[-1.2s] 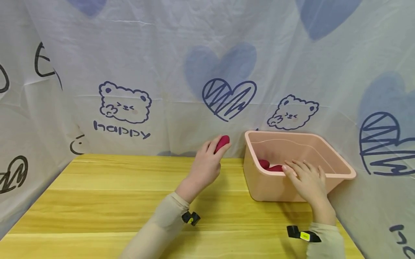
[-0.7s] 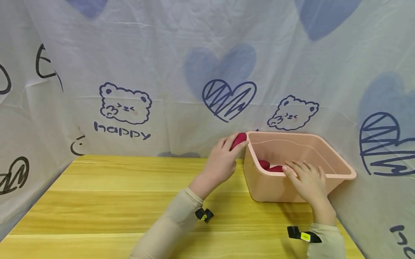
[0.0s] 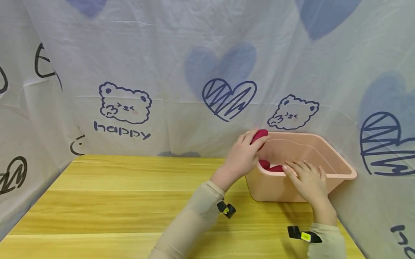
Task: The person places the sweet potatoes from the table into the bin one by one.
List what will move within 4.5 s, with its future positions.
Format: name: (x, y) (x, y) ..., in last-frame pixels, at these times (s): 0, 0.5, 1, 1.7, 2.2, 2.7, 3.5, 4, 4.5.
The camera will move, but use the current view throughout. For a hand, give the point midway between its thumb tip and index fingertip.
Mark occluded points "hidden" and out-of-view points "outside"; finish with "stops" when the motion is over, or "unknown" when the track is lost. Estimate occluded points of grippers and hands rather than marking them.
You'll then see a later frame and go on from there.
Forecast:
purple-red sweet potato: (258, 139) (266, 141) (277, 144) (276, 148) (277, 149) hidden hidden hidden hidden
left hand: (259, 144) (266, 143) (277, 147) (276, 151) (276, 151) (278, 152) (279, 153) (275, 154) (267, 154)

